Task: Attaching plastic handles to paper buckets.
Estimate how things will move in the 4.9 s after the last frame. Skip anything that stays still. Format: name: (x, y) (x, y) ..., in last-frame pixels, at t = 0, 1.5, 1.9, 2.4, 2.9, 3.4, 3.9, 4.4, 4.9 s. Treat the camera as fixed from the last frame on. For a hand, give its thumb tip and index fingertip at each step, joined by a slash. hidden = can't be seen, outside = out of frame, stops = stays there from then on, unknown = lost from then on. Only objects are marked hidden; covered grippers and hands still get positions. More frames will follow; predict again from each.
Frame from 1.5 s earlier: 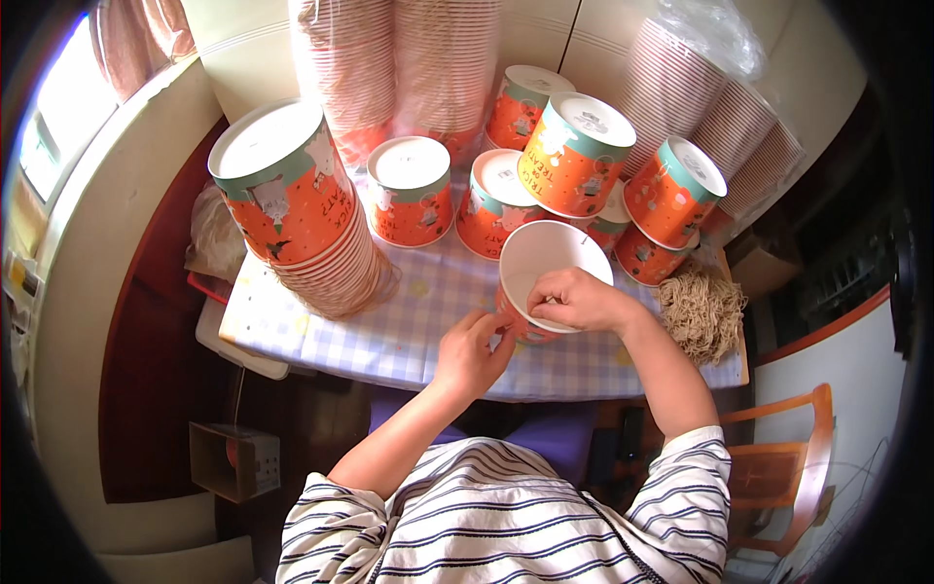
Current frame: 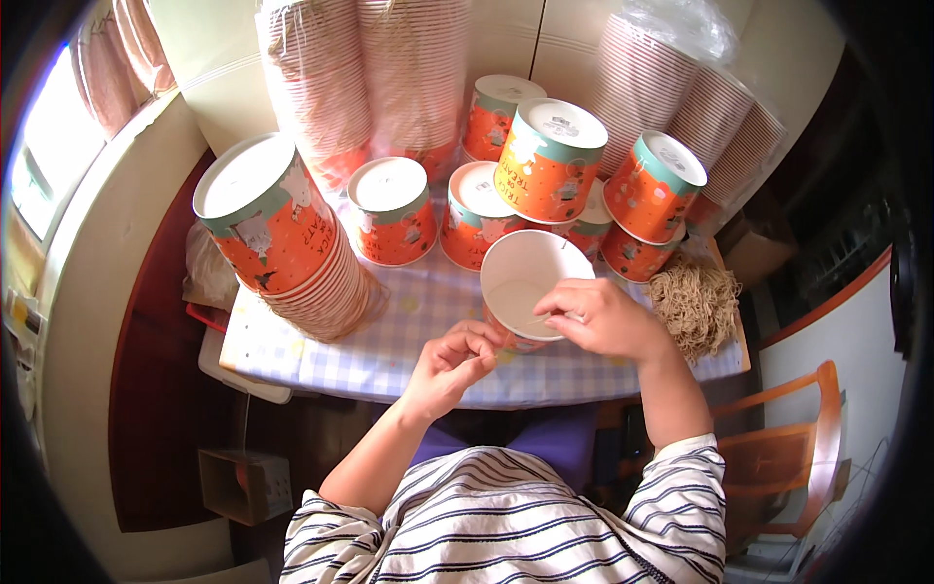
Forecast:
orange paper bucket: (534, 289) (533, 295) (533, 305) (506, 295) (502, 292) (512, 293) stops
twine handle string: hidden (497, 345) (486, 357) (481, 357) (481, 357) (492, 357) (492, 357) (484, 352) (485, 348)
left hand: (492, 361)/(493, 363) (490, 349)/(491, 342) (478, 373)/(473, 368) (475, 369)/(473, 364) (479, 368)/(473, 362) (484, 376)/(487, 367) (479, 373)/(481, 369) (475, 362)/(477, 361) (477, 362)/(478, 357)
right hand: (552, 324)/(543, 311) (514, 355)/(519, 348) (502, 385)/(509, 379) (494, 372)/(491, 361) (500, 365)/(490, 361) stops

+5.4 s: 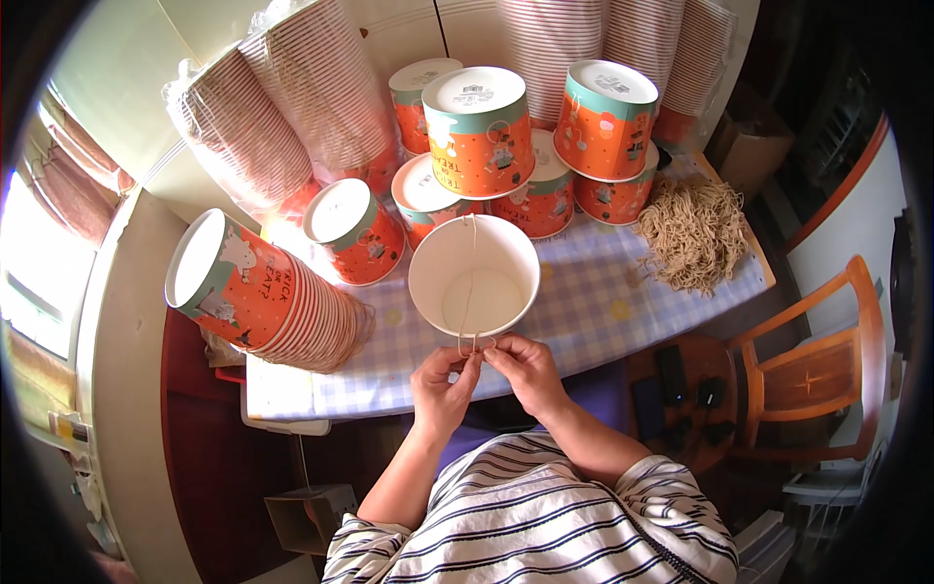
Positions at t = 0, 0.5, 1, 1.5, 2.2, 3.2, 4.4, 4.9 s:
left hand: (478, 359)/(474, 350) (470, 357)/(468, 354) (470, 356)/(468, 353) (474, 356)/(471, 351) (465, 353)/(469, 353) (469, 352)/(468, 352) (470, 357)/(469, 359) (455, 357)/(454, 356)

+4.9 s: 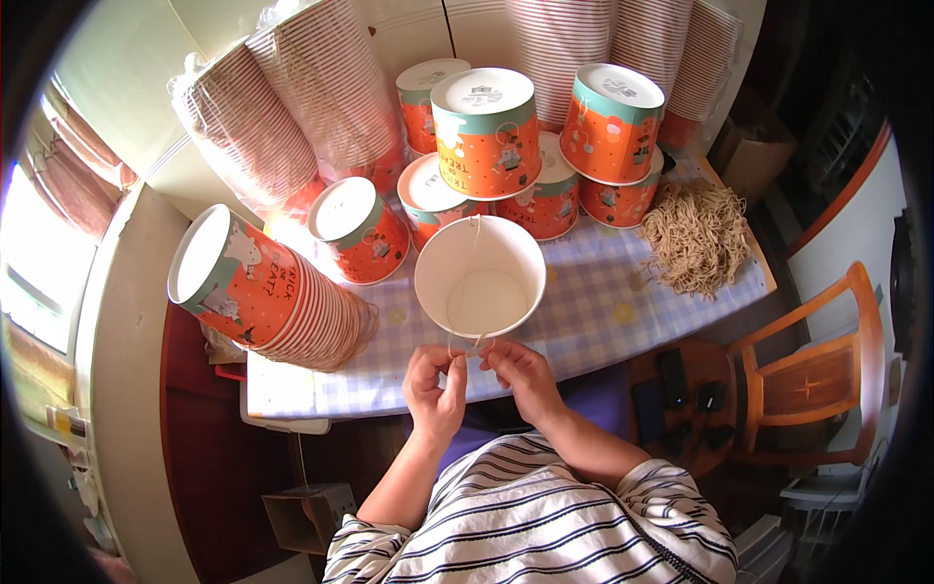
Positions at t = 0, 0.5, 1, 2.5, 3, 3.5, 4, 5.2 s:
orange paper bucket: (480, 277) (480, 277) (480, 279) (477, 273) (477, 274) (477, 272) (477, 271) (465, 295)
twine handle string: (464, 347) (469, 348) (469, 347) (461, 329) (463, 331) (469, 330) (471, 333) (543, 281)
left hand: (459, 357)/(458, 356) (470, 372)/(466, 375) (470, 378)/(466, 383) (483, 362)/(484, 360) (483, 364)/(486, 364) (488, 367)/(491, 367) (490, 372)/(493, 372) (456, 360)/(466, 349)
right hand: (491, 356)/(481, 353) (482, 363)/(475, 362) (492, 345)/(484, 352) (493, 352)/(488, 344) (493, 343)/(485, 338) (496, 330)/(488, 330) (495, 326)/(487, 326) (561, 258)/(556, 255)

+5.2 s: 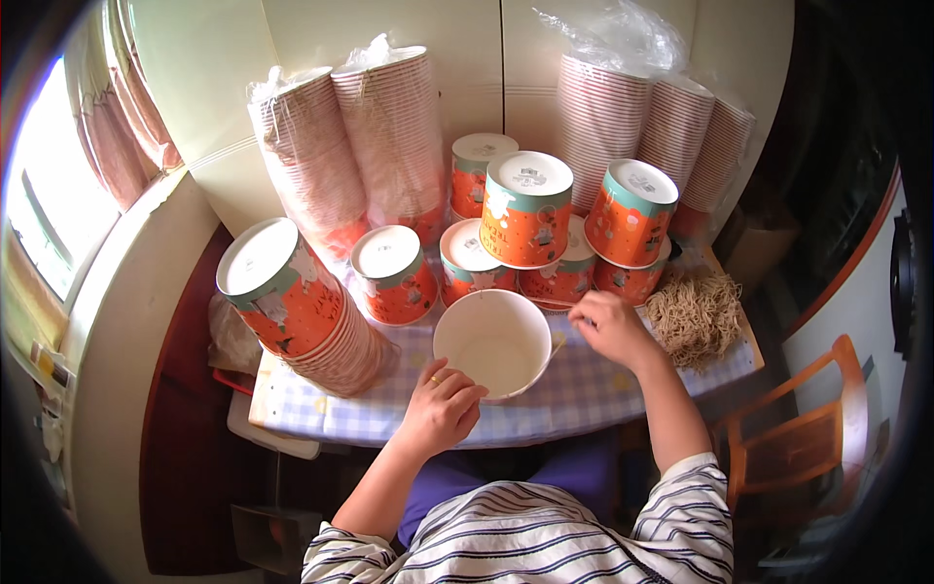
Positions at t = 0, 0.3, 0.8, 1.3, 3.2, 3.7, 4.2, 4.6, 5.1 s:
orange paper bucket: (492, 345) (493, 341) (494, 338) (492, 338) (487, 341) (475, 339) (481, 340) (474, 338) (472, 341)
twine handle string: (559, 343) (531, 391) (516, 394) (509, 392) (514, 402) (531, 345) (531, 365) (517, 376) hidden
left hand: (474, 401)/(485, 392) (486, 400)/(497, 386) (512, 397)/(511, 389) (511, 396)/(507, 388) (473, 404)/(489, 389) (520, 378)/(505, 351) (458, 394)/(474, 385) (510, 387)/(512, 367) (511, 386)/(509, 378)
right hand: (577, 324)/(573, 321) (554, 406)/(549, 389) (511, 401)/(514, 396) (510, 397)/(505, 399) (543, 381)/(541, 381) (534, 328)/(526, 332) (531, 368)/(533, 361) (510, 381)/(517, 372) (506, 387)/(512, 382)

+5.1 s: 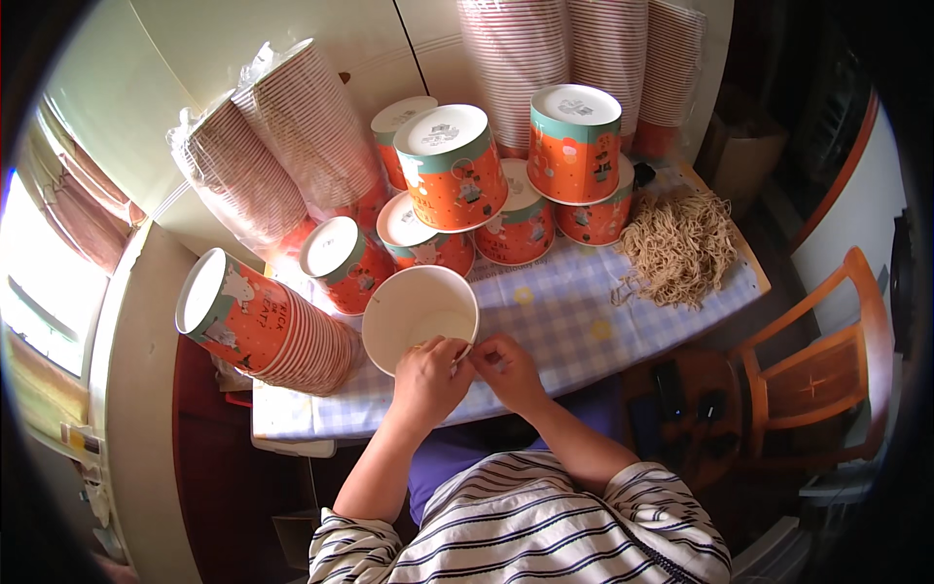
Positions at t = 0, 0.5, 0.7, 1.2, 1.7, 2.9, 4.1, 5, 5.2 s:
orange paper bucket: (420, 320) (425, 316) (422, 318) (442, 308) (432, 313) (174, 210) (232, 305) stops
twine handle string: hidden hidden hidden hidden hidden (162, 264) (232, 353) (236, 352) hidden
left hand: (467, 360)/(464, 352) (470, 357)/(469, 347) (454, 371)/(452, 339) (434, 379)/(440, 367) (424, 376)/(425, 365) (439, 345)/(436, 333) (444, 345)/(440, 337) stops
right hand: (469, 360)/(475, 353) (470, 356)/(480, 351) (483, 358)/(489, 353) (480, 382)/(513, 328) (473, 380)/(492, 335) (223, 162)/(214, 156) (222, 285)/(221, 287) (245, 286)/(220, 274) (345, 310)/(326, 290)

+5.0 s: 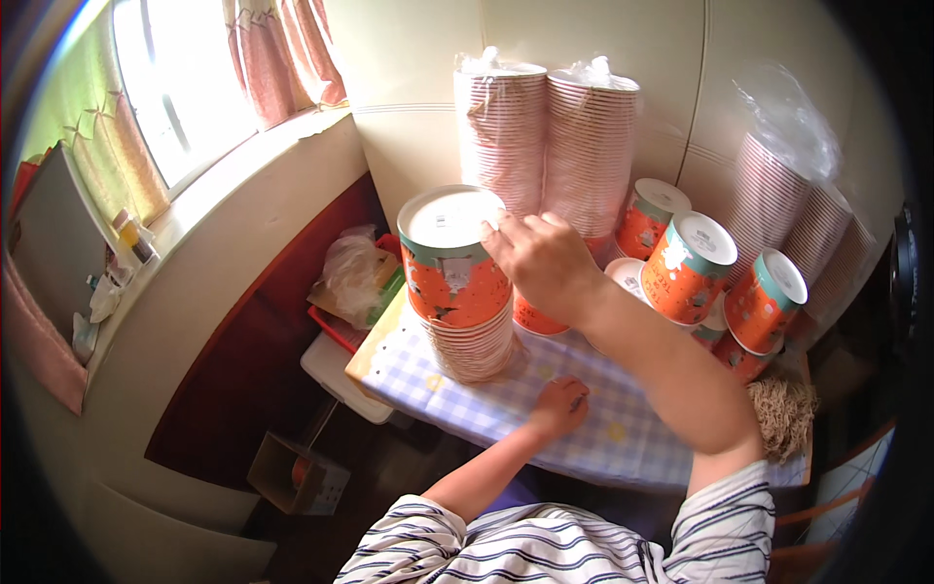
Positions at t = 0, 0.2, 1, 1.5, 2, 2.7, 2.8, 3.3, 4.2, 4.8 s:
orange paper bucket: (537, 317) (537, 317) (547, 285) (635, 334) (642, 380) (658, 385) stops
twine handle string: hidden hidden hidden hidden hidden hidden hidden hidden (728, 413) (749, 387)
right hand: (506, 253)/(488, 225) (571, 331)/(570, 305) (550, 299)/(556, 282) (678, 375)/(674, 371) (666, 419)/(659, 420) (737, 424)/(742, 415) (737, 426)/(743, 414) (740, 417)/(741, 415) (722, 428)/(723, 424) (749, 390)/(749, 393)

